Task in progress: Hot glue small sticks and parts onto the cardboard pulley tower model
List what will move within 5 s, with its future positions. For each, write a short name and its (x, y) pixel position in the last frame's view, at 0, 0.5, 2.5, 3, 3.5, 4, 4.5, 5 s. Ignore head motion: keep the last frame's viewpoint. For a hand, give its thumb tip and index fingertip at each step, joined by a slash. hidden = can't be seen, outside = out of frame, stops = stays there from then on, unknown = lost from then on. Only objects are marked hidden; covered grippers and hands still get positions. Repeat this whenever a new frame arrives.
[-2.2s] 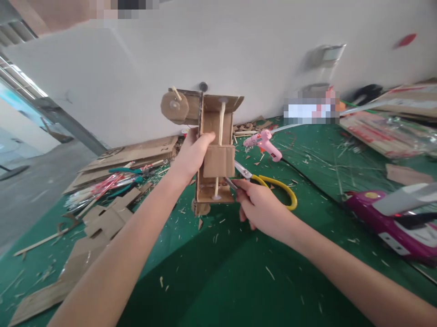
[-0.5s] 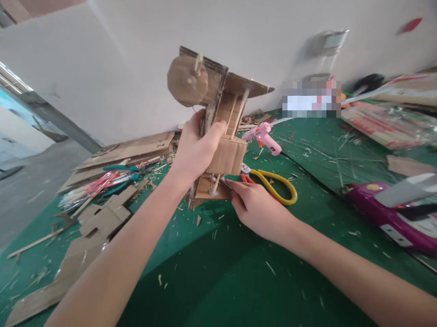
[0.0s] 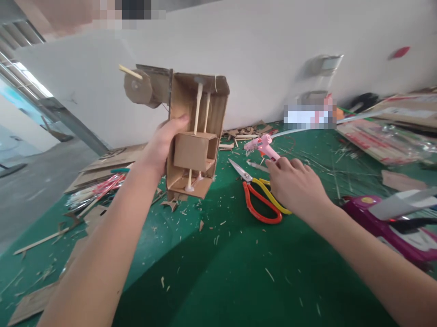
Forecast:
cardboard pulley tower model: (193, 136) (203, 139) hidden hidden (198, 145) (207, 141) (185, 130) (163, 120)
pink hot glue gun: (263, 144) (263, 144) (251, 159) (248, 163) (248, 161) (254, 158) (256, 158) hidden
slim metal craft knife: (259, 168) (286, 176) stops
right hand: (275, 175)/(269, 165) (223, 176)/(218, 182) (244, 172)/(265, 177) (242, 174)/(258, 183) (244, 173)/(265, 183) (249, 170)/(271, 179) (251, 171)/(275, 180) unknown

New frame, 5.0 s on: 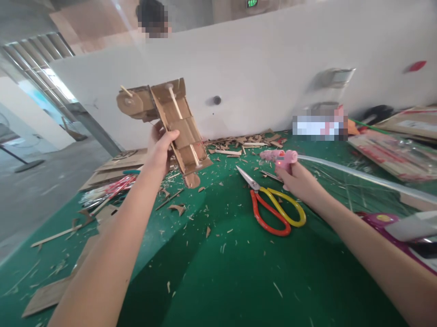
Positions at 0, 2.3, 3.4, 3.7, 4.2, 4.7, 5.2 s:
cardboard pulley tower model: (178, 127) (214, 155) (202, 161) (203, 166) (202, 178) stops
left hand: (179, 133)/(172, 124) (200, 142)/(210, 135) (209, 176)/(209, 137) (204, 156)/(206, 148) (207, 154)/(200, 164) (198, 166)/(181, 170) (211, 148)/(206, 156)

